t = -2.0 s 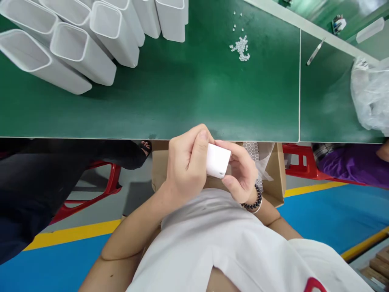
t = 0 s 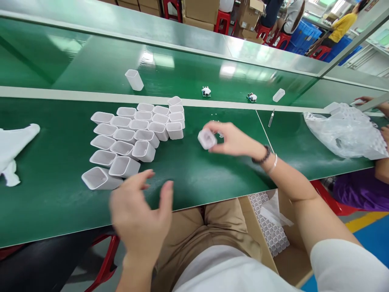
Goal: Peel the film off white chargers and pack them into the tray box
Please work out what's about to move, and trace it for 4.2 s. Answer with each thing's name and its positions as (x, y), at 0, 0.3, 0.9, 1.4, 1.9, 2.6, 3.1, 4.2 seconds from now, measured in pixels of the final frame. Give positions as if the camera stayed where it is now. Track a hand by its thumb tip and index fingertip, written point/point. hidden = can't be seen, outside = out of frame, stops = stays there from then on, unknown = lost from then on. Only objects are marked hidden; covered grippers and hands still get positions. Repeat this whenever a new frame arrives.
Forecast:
white charger shell: (207, 139) (208, 114) (208, 91) (208, 91) (208, 91) (208, 91) (208, 91) hidden
white charger shell: (100, 179) (100, 179) (98, 177) (125, 189) (189, 168) (197, 180) (201, 184) (201, 193)
left hand: (166, 184)/(152, 171) (132, 184)/(119, 172) (126, 187)/(105, 183) (145, 199)/(122, 205) (188, 171)/(173, 162) (205, 175)/(196, 167) (211, 180)/(202, 178) (209, 190)/(201, 188)

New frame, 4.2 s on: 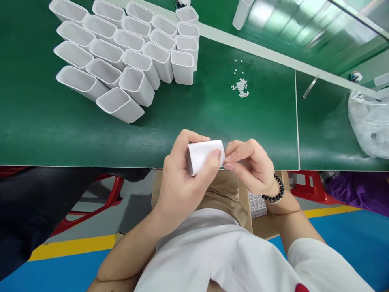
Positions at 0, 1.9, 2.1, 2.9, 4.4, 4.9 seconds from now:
white charger shell: (206, 157) (213, 189) (212, 194) (206, 186) (195, 157) (290, 36)
left hand: (218, 154)/(207, 151) (244, 207)/(244, 168) (243, 210)/(240, 165) (240, 206)/(223, 168) (215, 165)/(201, 147) (196, 147)/(188, 129)
right hand: (225, 165)/(230, 169) (240, 203)/(260, 204) (225, 213)/(242, 198) (230, 199)/(246, 197) (215, 172)/(223, 158) (235, 89)/(247, 79)

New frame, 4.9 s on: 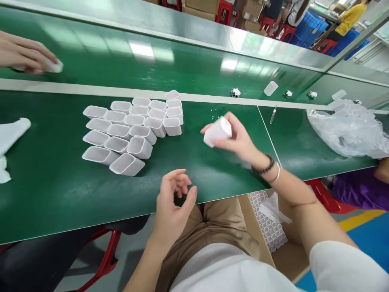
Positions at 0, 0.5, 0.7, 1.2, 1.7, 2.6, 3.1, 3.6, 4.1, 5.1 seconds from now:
white charger shell: (218, 132) (194, 94) (185, 80) stops
white charger shell: (127, 165) (131, 173) (130, 180) (158, 182) (169, 184) (175, 187) (165, 200) (165, 202) (164, 203) (163, 199)
left hand: (190, 186)/(182, 172) (136, 178)/(132, 181) (127, 185)/(119, 190) (146, 180)/(150, 175) (172, 187)/(166, 176) (182, 189)/(169, 183) (178, 200)/(156, 198) (180, 201)/(157, 201) (182, 203)/(156, 202) (183, 199)/(156, 199)

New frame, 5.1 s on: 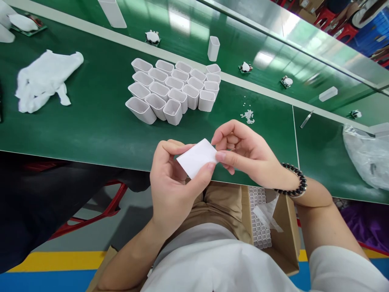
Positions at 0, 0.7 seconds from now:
left hand: (214, 165)/(191, 156) (216, 163)/(203, 146)
right hand: (215, 162)/(216, 146) (219, 159)/(225, 159)

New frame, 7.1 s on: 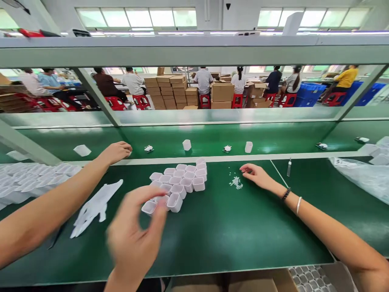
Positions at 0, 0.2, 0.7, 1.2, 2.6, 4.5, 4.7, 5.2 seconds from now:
white charger shell: (201, 162) (201, 162) (208, 152) (198, 189) (180, 228) (219, 217) (198, 227) (189, 248)
left hand: (168, 174)/(161, 173) (201, 164)/(197, 156) (214, 150)/(212, 148) (200, 191)/(200, 183) (195, 227)/(189, 214) (222, 223)/(211, 208) (217, 224)/(205, 211) (217, 226)/(201, 210)
right hand: (244, 172)/(241, 170) (240, 170)/(237, 170) (234, 171)/(234, 173) (233, 170)/(235, 173) (202, 215)/(200, 221) (221, 207)/(222, 206) (215, 212)/(216, 213) (211, 223)/(217, 217)

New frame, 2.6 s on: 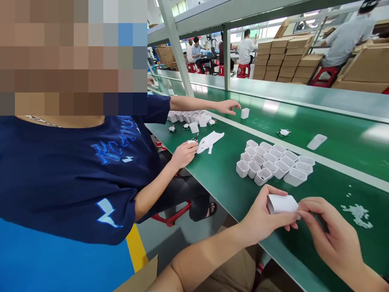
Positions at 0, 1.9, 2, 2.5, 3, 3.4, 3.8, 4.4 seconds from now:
white charger shell: (283, 205) (324, 232) (304, 221) (357, 255) (343, 241) (304, 217) (291, 208) (300, 218)
left hand: (308, 221)/(284, 197) (337, 244)/(305, 210) (341, 243)/(305, 210) (379, 259)/(330, 213) (355, 246)/(321, 211) (314, 219)/(297, 204) (301, 214)/(287, 200) (305, 220)/(289, 202)
right hand: (303, 212)/(299, 215) (319, 221)/(316, 219) (325, 223)/(319, 223) outside/(373, 246) (358, 236)/(350, 237) (321, 209)/(313, 217) (303, 209)/(300, 211) (304, 215)/(306, 215)

